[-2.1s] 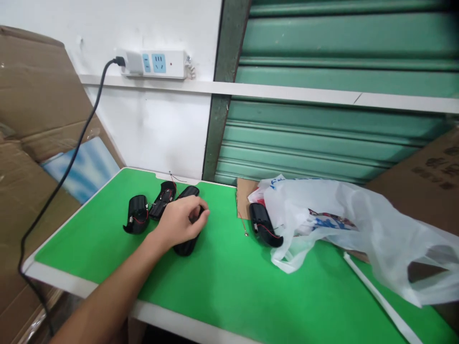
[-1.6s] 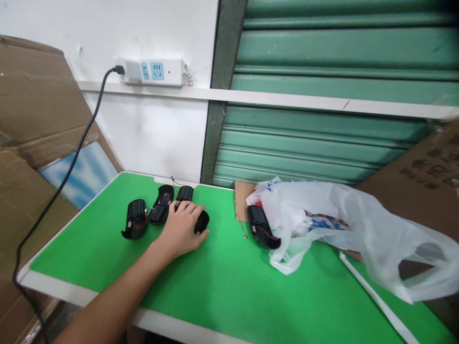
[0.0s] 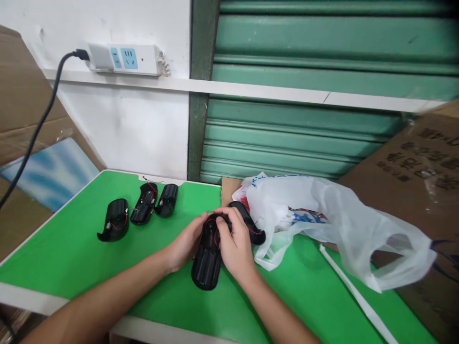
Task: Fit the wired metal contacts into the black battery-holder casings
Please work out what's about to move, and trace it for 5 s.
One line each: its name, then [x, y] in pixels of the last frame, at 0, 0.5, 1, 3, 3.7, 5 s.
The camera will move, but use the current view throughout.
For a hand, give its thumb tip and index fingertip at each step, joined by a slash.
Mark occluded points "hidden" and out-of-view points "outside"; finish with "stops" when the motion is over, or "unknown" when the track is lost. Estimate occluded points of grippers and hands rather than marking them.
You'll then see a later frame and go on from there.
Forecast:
black battery-holder casing: [209, 252] [196, 216] [192, 241] [192, 233] [191, 232] [187, 223]
bunch of red-wired metal contacts: hidden hidden hidden hidden [302, 211] [207, 233]
left hand: [213, 212]/[229, 216] [180, 192]/[196, 190] [197, 208]/[214, 217] [206, 210]/[213, 219] [206, 210]/[214, 219] [194, 198]/[203, 206]
right hand: [219, 217]/[213, 216] [195, 236]/[198, 220] [203, 241]/[201, 238] unknown

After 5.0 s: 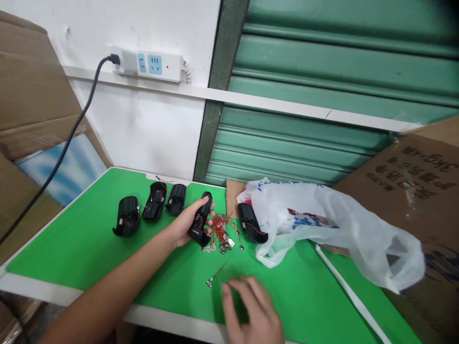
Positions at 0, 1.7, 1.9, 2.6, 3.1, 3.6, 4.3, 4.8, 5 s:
black battery-holder casing: [202, 220] [209, 204] [221, 210] [205, 207] [207, 216] [207, 217] [216, 221] [217, 222] [213, 220]
single wired metal contact: [213, 278] hidden [222, 200] hidden hidden hidden [225, 209] [223, 206] [219, 211]
left hand: [208, 196]/[216, 204] [195, 190]/[206, 186] [192, 184]/[215, 192] [200, 191]/[210, 191] [198, 190]/[215, 190] [207, 198]/[223, 203] [218, 202]/[225, 200] [222, 204]/[228, 202] [215, 200]/[221, 200]
right hand: [225, 288]/[221, 283] [221, 205]/[218, 203] [230, 200]/[224, 199] [223, 214]/[229, 206] [212, 229]/[210, 204] [226, 211]/[225, 197] [219, 207]/[225, 206] stops

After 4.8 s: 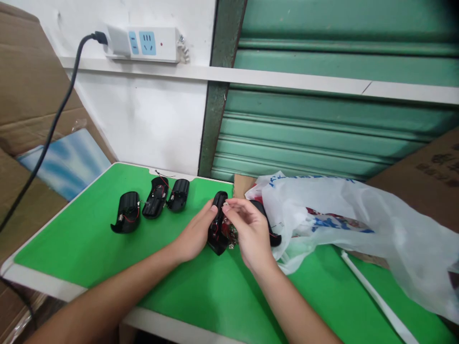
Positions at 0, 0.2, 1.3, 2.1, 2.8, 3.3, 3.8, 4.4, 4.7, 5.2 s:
black battery-holder casing: [219, 223] [214, 219] hidden [211, 219] [210, 218] [210, 220] [210, 220] [208, 218] [207, 225] [207, 229]
single wired metal contact: [225, 204] [220, 209] [215, 211] [216, 206] [215, 212] [211, 213] [209, 217] hidden hidden hidden
right hand: [224, 206]/[226, 204] [223, 207]/[226, 208] [218, 214]/[214, 207] [217, 215]/[215, 209] [220, 213]/[212, 208] [220, 214]/[210, 213] [216, 217]/[210, 216] [221, 217]/[212, 203] [217, 217]/[208, 215] [218, 216]/[214, 212]

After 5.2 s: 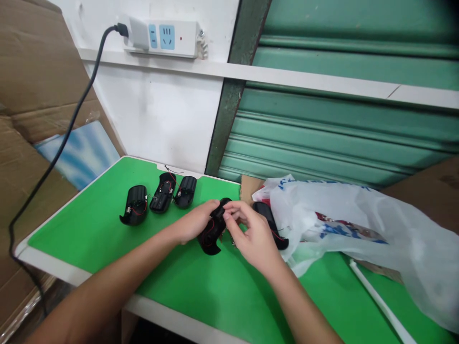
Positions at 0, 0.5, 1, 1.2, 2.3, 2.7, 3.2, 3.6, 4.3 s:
left hand: [225, 202]/[226, 215] [219, 193]/[218, 205] [221, 197]/[224, 204] [224, 200]/[227, 204] [221, 197]/[221, 205] [219, 196]/[221, 205] [221, 198]/[224, 201] [222, 198]/[226, 203] [219, 202]/[227, 202]

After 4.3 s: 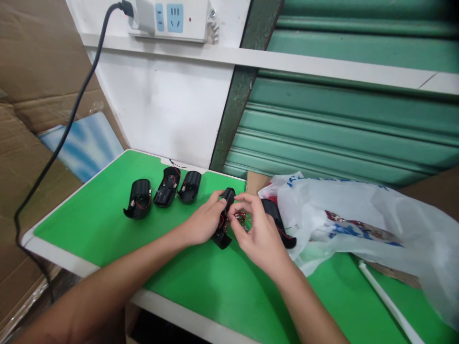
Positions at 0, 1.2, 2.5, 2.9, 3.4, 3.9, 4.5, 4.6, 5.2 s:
black battery-holder casing: [224, 218] [224, 218] [225, 218] [226, 215] [224, 212] [227, 217] [226, 212] [226, 213] [235, 204]
left hand: [225, 198]/[232, 197] [224, 199]/[231, 201] [224, 198]/[232, 198] [225, 201]/[233, 191] [221, 196]/[231, 188] [225, 202]/[234, 193] [223, 196]/[231, 188] [224, 198]/[233, 189] [234, 197]/[241, 181]
right hand: [233, 215]/[233, 201] [234, 214]/[235, 199] [236, 221]/[222, 200] [235, 214]/[227, 201] [235, 210]/[226, 211] [233, 214]/[227, 220] [233, 210]/[230, 214] [233, 211]/[228, 215] [243, 199]/[239, 199]

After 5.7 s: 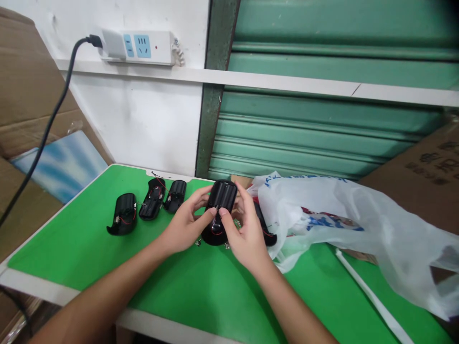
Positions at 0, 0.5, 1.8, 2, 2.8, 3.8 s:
black battery-holder casing: [219, 211] [219, 211] [219, 211] [219, 211] [218, 215] [196, 197]
left hand: [219, 208]/[218, 187] [221, 208]/[219, 189] [215, 213]/[217, 193] [216, 210]/[217, 191] [223, 212]/[226, 193] [194, 193]/[192, 184]
right hand: [222, 209]/[234, 183] [221, 208]/[231, 184] [219, 212]/[231, 190] [219, 209]/[231, 189] [224, 205]/[223, 196] [218, 225]/[216, 224]

